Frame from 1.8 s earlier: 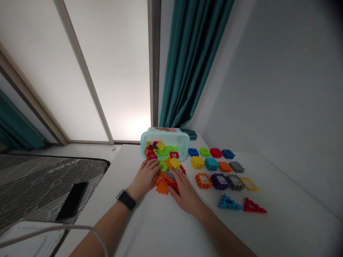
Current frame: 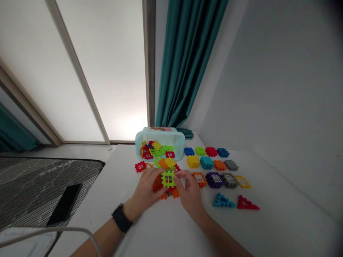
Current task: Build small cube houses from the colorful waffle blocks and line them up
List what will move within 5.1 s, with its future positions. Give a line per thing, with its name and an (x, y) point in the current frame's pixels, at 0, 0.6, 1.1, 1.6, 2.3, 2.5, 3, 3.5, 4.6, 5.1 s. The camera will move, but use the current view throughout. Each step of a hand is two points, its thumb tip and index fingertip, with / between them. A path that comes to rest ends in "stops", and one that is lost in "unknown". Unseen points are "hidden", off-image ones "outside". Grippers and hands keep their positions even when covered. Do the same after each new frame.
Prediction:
left hand: (166, 189)/(166, 172) (164, 183)/(161, 170) (166, 191)/(167, 174) (162, 184)/(160, 170) (161, 183)/(159, 169) (162, 185)/(160, 170) (163, 178)/(162, 177) (163, 179)/(164, 175) (164, 190)/(165, 175) (163, 185)/(163, 172)
right hand: (175, 177)/(174, 177) (173, 181)/(171, 172) (174, 178)/(173, 168) (173, 183)/(166, 175) (173, 182)/(168, 178) (174, 182)/(169, 179) (171, 177)/(171, 183) (172, 177)/(170, 180) (177, 185)/(169, 186) (172, 184)/(165, 181)

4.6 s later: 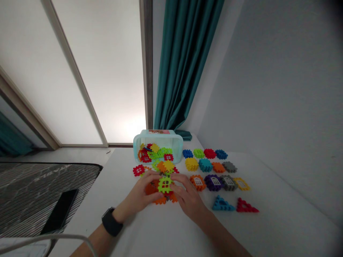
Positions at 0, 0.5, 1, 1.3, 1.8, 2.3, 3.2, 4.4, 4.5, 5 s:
lime green window waffle block: (165, 185) (164, 182) (172, 178) (189, 172) (201, 152) (199, 151) stops
left hand: (163, 195)/(164, 179) (161, 190)/(161, 176) (169, 186)/(168, 172) (185, 179)/(183, 166) (178, 166)/(180, 159) (178, 167)/(179, 161) (178, 168)/(180, 161) (177, 167)/(178, 163) (173, 168)/(175, 165) (146, 174)/(149, 172)
right hand: (175, 189)/(167, 190) (171, 189)/(163, 185) (178, 185)/(173, 178) (195, 179)/(190, 172) (209, 157)/(205, 151) (204, 155)/(201, 150) (203, 156)/(201, 151) (200, 160)/(194, 156) (196, 162)/(191, 158) (173, 171)/(166, 167)

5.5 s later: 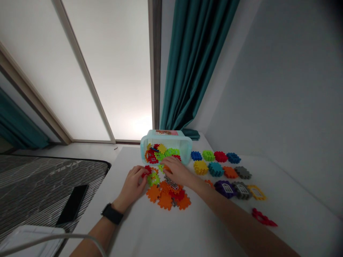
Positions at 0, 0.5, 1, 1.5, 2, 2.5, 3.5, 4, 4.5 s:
red window waffle block: (152, 157) (156, 161) (162, 165) (169, 174) (165, 168) (165, 173) (168, 171) stops
left hand: (146, 176)/(149, 176) (144, 174)/(148, 175) (149, 177)/(151, 167) (165, 181)/(167, 166) (162, 176)/(160, 165) (161, 180)/(160, 167) (165, 179)/(164, 165) stops
right hand: (164, 170)/(159, 167) (157, 168)/(154, 164) (166, 165)/(163, 166) (172, 171)/(172, 175) (176, 170)/(174, 170) (174, 181)/(168, 169) (177, 178)/(172, 176) stops

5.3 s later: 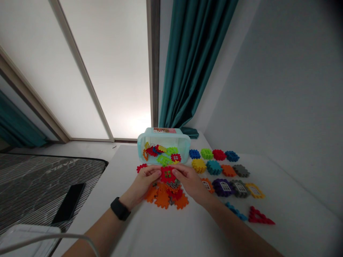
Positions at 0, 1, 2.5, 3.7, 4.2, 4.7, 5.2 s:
red window waffle block: (168, 174) (168, 173) (166, 174) (215, 168) (222, 152) (220, 153) (219, 153)
left hand: (163, 173)/(164, 170) (162, 171)/(163, 172) (164, 184)/(160, 170) (210, 175)/(209, 162) (215, 171)/(218, 165) (216, 174)/(221, 168) (219, 175)/(223, 171)
right hand: (171, 170)/(166, 170) (173, 169)/(173, 171) (172, 182)/(169, 179) (220, 175)/(216, 165) (230, 156)/(225, 149) (226, 157)/(221, 151) (225, 157)/(219, 151)

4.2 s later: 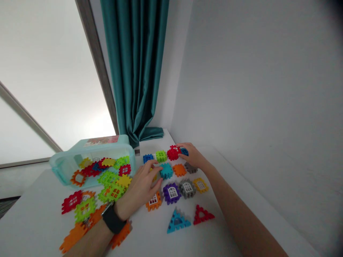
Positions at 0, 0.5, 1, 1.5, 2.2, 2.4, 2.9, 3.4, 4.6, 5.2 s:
gray waffle block with white window: (111, 210) (111, 210) (111, 210) (111, 210) (111, 210) (111, 210) (111, 210) (111, 210) (102, 215) (100, 208)
left hand: (160, 179)/(163, 171) (162, 181)/(166, 174) (164, 183)/(168, 176) (163, 184)/(167, 176) (156, 180)/(159, 174) (151, 180)/(153, 174) (116, 188)/(120, 182) (96, 219)/(104, 207) (92, 221)/(100, 217) (89, 219)/(95, 202)
right hand: (180, 155)/(176, 148) (178, 156)/(174, 150) (178, 156)/(173, 151) (177, 157)/(173, 150) (169, 162)/(164, 156) (163, 168)/(158, 161) (138, 181)/(132, 176) (115, 211)/(111, 206) (108, 215)/(102, 219) (104, 208)/(102, 200)

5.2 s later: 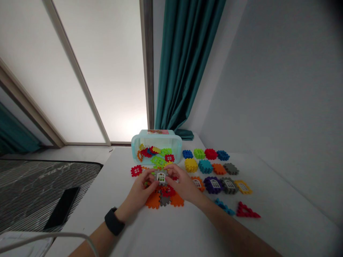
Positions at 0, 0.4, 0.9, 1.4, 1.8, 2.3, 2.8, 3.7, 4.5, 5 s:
left hand: (157, 181)/(157, 172) (156, 186)/(157, 172) (154, 183)/(153, 169) (154, 183)/(154, 169) (155, 183)/(154, 170) (155, 183)/(155, 170) (155, 182)/(157, 176) (156, 186)/(157, 172) (157, 186)/(157, 175) (159, 190)/(158, 172)
right hand: (165, 177)/(163, 172) (166, 177)/(163, 171) (168, 181)/(162, 176) (167, 182)/(164, 181) (167, 181)/(164, 180) (167, 183)/(164, 182) (167, 180)/(162, 179) (165, 173)/(165, 182) (167, 182)/(160, 179) (162, 177)/(171, 185)

